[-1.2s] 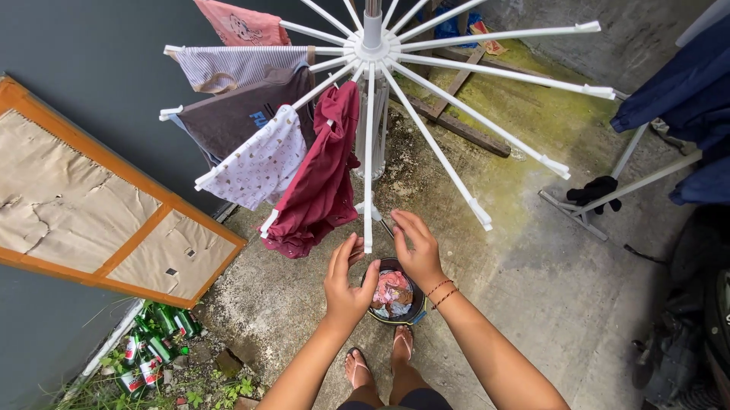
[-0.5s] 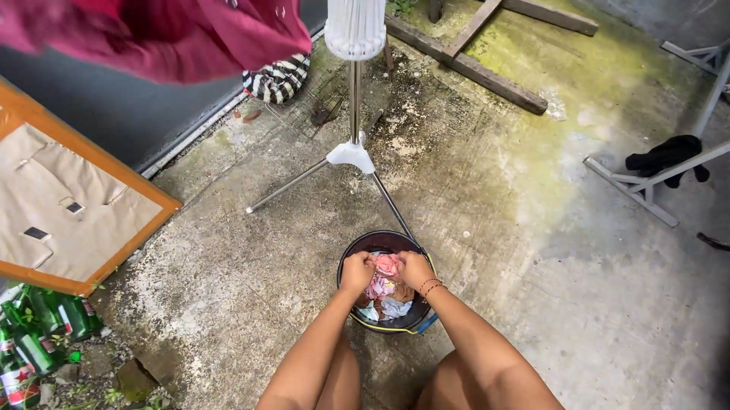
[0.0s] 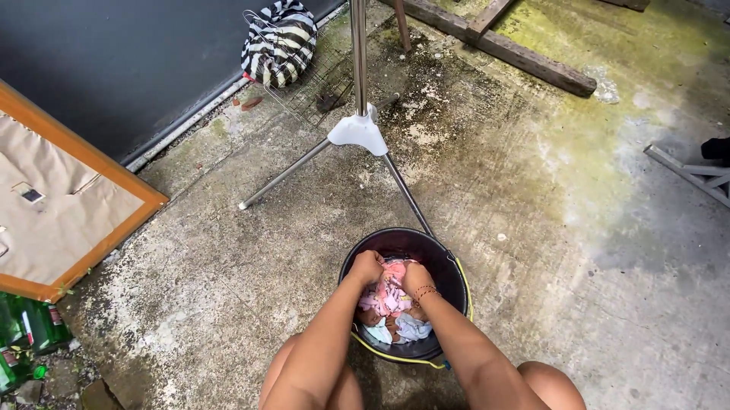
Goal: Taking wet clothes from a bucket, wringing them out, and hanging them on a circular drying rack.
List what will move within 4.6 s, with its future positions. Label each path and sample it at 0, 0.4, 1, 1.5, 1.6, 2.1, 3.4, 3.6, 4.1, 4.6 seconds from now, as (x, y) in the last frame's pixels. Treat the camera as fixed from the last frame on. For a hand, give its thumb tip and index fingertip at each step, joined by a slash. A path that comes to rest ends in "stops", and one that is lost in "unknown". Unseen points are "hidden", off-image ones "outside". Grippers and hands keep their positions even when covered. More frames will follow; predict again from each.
small pink garment: (394, 271) (392, 261) (403, 250) (398, 269) (397, 270) (396, 275) (399, 262) (400, 263) (402, 260) (402, 255)
left hand: (381, 264)/(383, 262) (385, 249)/(380, 267) (401, 247)/(404, 271) (391, 243)/(395, 251) (390, 241)/(398, 251) (388, 242)/(400, 259) (386, 252)/(391, 268) (387, 259)/(391, 271) (396, 239)/(397, 269) (395, 254)/(395, 249)
right hand: (403, 279)/(402, 266) (406, 250)/(403, 247) (415, 220)/(410, 219) (404, 239)/(403, 249) (402, 243)/(401, 252) (398, 243)/(397, 251) (385, 245)/(387, 250) (383, 246)/(385, 251) (392, 241)/(394, 242) (405, 242)/(405, 241)

